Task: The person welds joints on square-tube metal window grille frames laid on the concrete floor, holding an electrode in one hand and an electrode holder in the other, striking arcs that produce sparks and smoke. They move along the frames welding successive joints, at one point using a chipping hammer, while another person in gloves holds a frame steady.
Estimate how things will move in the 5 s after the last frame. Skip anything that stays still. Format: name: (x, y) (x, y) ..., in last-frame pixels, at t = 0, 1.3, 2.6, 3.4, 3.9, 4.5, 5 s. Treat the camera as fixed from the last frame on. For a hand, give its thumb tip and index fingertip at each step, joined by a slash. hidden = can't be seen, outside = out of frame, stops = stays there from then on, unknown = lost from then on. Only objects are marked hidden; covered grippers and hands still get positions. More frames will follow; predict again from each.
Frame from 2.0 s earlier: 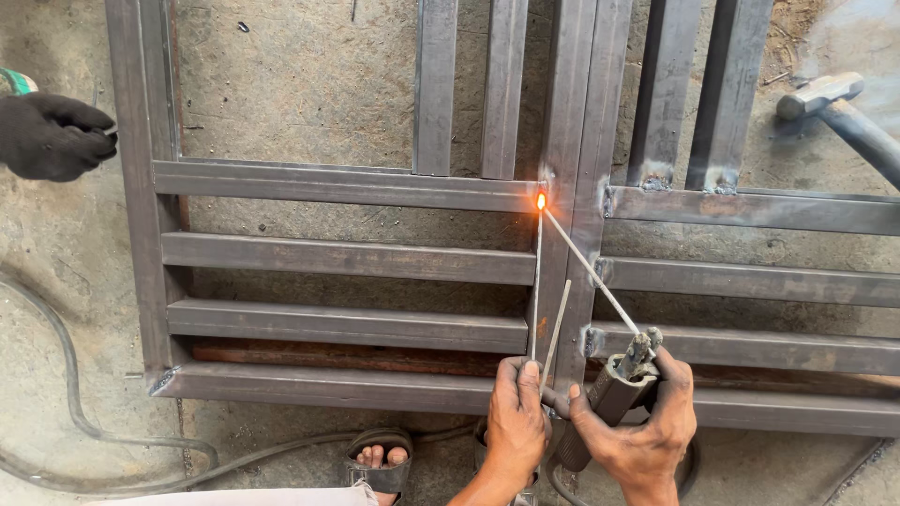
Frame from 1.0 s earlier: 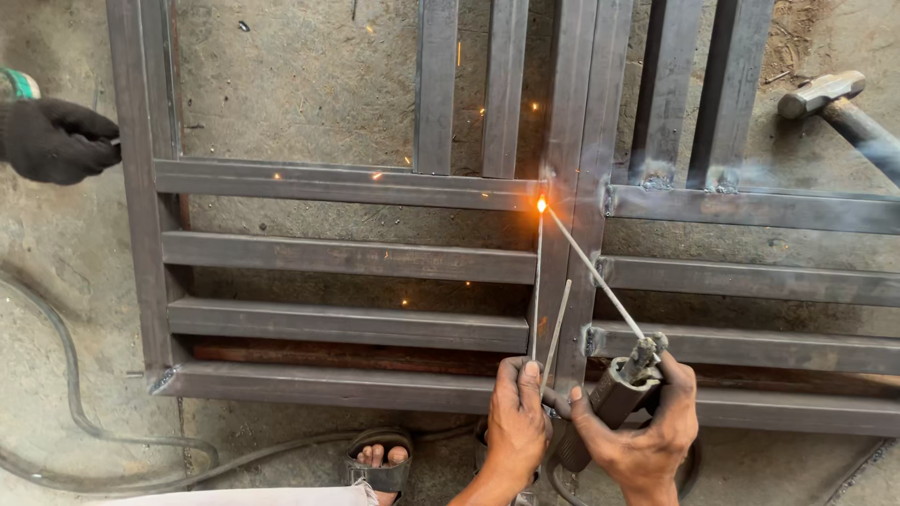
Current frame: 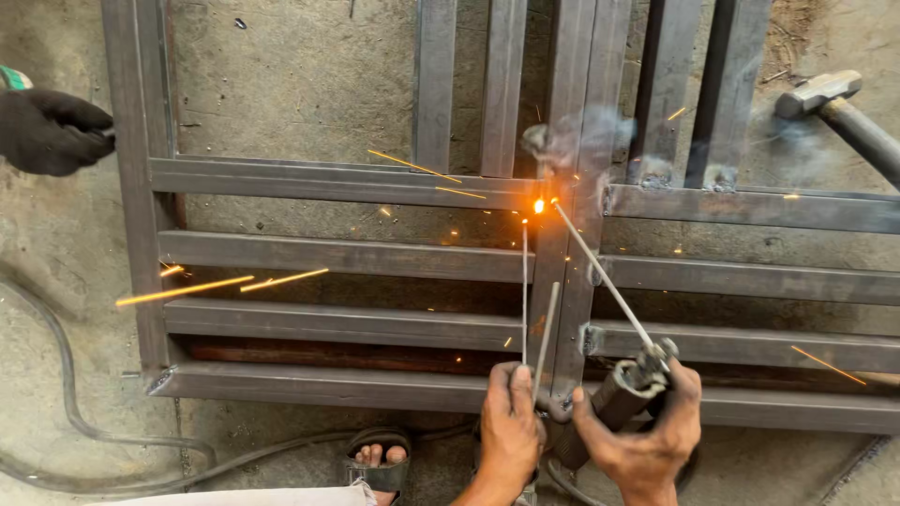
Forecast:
black electrode holder with electrode: (624, 394) (598, 420) (598, 410) (671, 477) hidden hidden hidden
pair of thin welding rods: (532, 337) (349, 329) (197, 324) (210, 282) (235, 258) (211, 274) (197, 318)
metal hammer with dark handle: (851, 124) (851, 124) (851, 124) (851, 124) (851, 124) (851, 124) (834, 134)
left hand: (523, 368)/(535, 376) (318, 357)/(320, 362) (260, 307)/(261, 293) (278, 271)/(273, 264) (311, 263)/(307, 258) (298, 276)/(291, 275) (280, 309)/(283, 299)
right hand: (580, 390)/(661, 356) (558, 419)/(634, 388) (563, 400)/(652, 366) (648, 446)/(695, 449) unknown

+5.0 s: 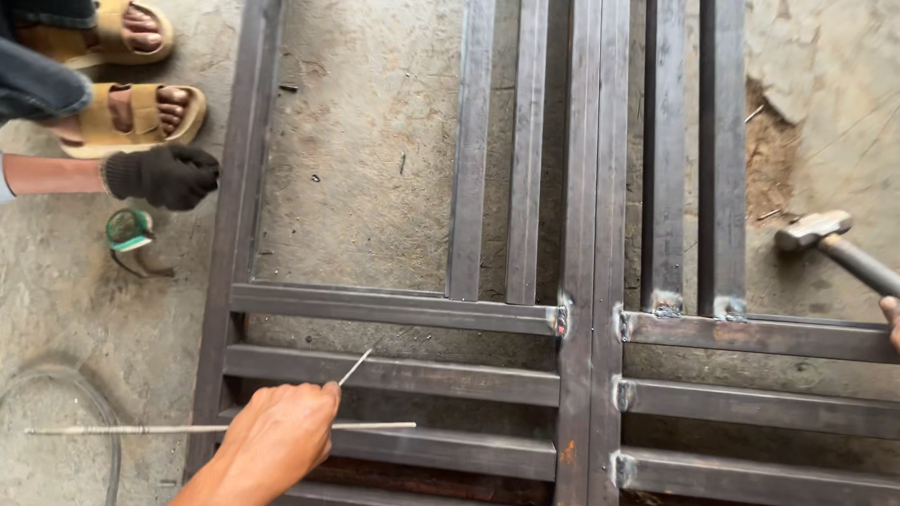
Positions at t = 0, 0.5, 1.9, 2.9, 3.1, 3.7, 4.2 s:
pair of thin welding rods: (239, 427) (267, 415) (243, 455) (248, 431) (253, 430) (263, 417) (248, 407)
metal hammer with dark handle: (851, 259) (831, 292) (580, 325) (571, 338) (583, 331) (540, 323) (770, 376)
left hand: (314, 421)/(318, 411) (336, 417)/(333, 406) (344, 465)/(345, 466) (347, 452)/(341, 454) (354, 458)/(348, 458) (364, 445)/(358, 449) (339, 434)/(331, 434)
right hand: (830, 293)/(874, 292) (789, 374)/(814, 364) (618, 367)/(646, 372) (610, 361)/(642, 374) (615, 358)/(642, 374) (585, 351)/(616, 367) (780, 403)/(828, 401)

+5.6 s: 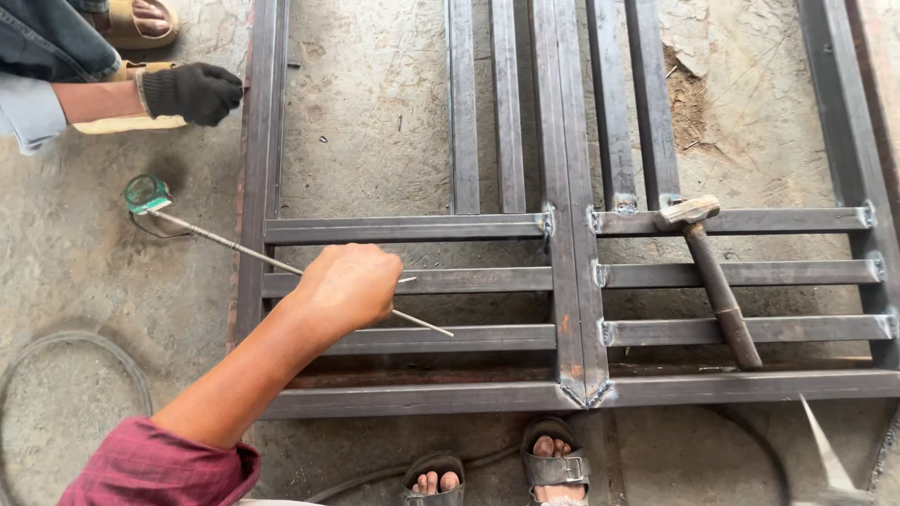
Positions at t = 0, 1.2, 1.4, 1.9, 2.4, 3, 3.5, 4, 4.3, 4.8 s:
black electrode holder with electrode: hidden (676, 303) (658, 313) (595, 304) (605, 303) (590, 306) stops
pair of thin welding rods: (300, 273) (240, 379) (255, 360) (249, 352) (248, 347) stops
left hand: (377, 292)/(372, 291) (338, 363)/(347, 341) (350, 355)/(352, 337) (349, 353)/(348, 340) (349, 348)/(344, 342) (350, 346)/(347, 339) (349, 347)/(346, 339) (347, 343)/(343, 338) stops

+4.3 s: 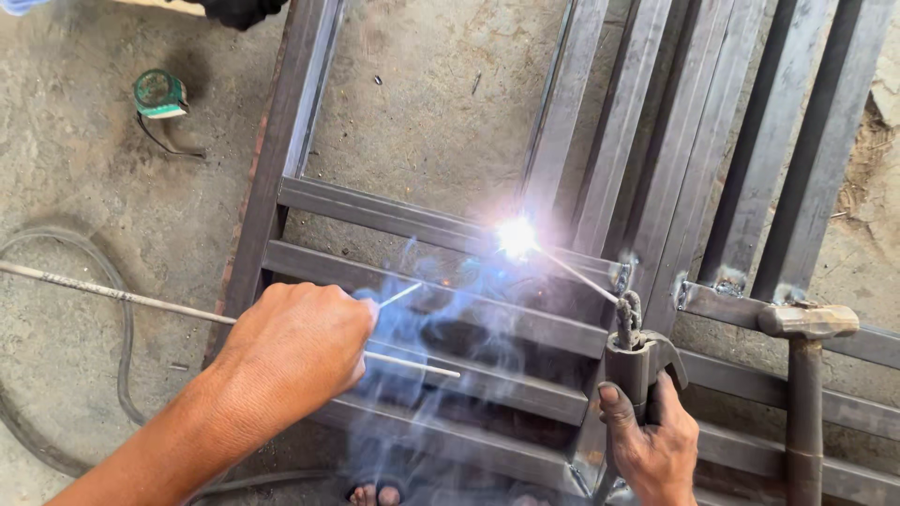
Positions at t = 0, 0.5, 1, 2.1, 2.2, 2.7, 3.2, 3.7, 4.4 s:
black electrode holder with electrode: (627, 370) (627, 368) (610, 359) (599, 350) (600, 349) (602, 351) (596, 347) (603, 351) (594, 348)
pair of thin welding rods: (233, 322) (238, 316) (244, 311) (253, 304) stops
left hand: (347, 348)/(345, 336) (344, 337)/(344, 330) (342, 332)/(341, 325) (345, 322)/(342, 319) stops
right hand: (604, 388)/(623, 379) (602, 385)/(622, 369) (588, 375)/(612, 354) (579, 366)/(607, 346) stops

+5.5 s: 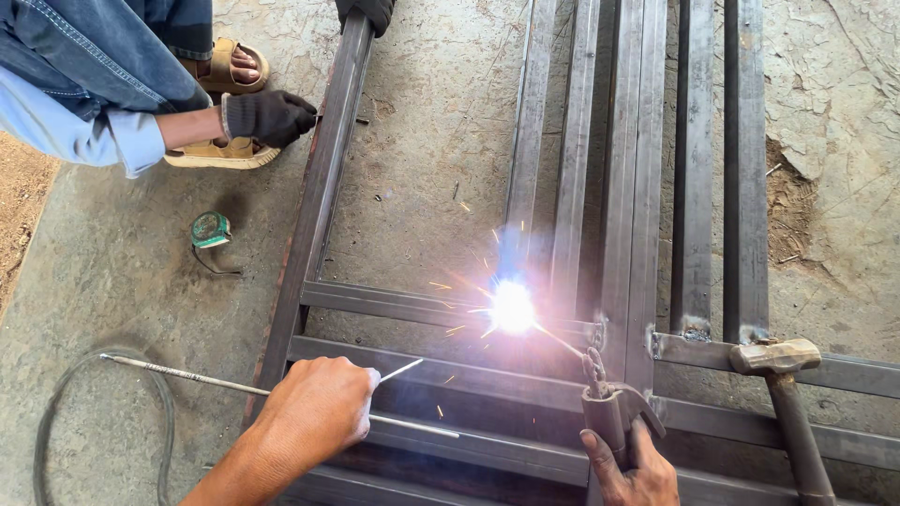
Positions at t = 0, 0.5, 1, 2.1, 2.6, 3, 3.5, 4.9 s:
black electrode holder with electrode: (605, 416) (602, 419) (604, 420) (610, 423) (623, 430) stops
pair of thin welding rods: (274, 394) (274, 394) (268, 394) (262, 394) (245, 396) (246, 395) (247, 393) (255, 394)
left hand: (355, 403)/(355, 399) (357, 397)/(353, 398) (352, 395)/(348, 397) (350, 392)/(348, 393) (336, 399)/(350, 385) (339, 397)/(343, 394) (337, 396)/(341, 392) (344, 400)/(350, 392)
right hand: (589, 436)/(620, 410) (587, 437)/(617, 416) (581, 442)/(610, 410) (595, 440)/(618, 426) (603, 444)/(622, 442) (605, 447)/(625, 435) (603, 451)/(627, 427) (613, 446)/(630, 444)

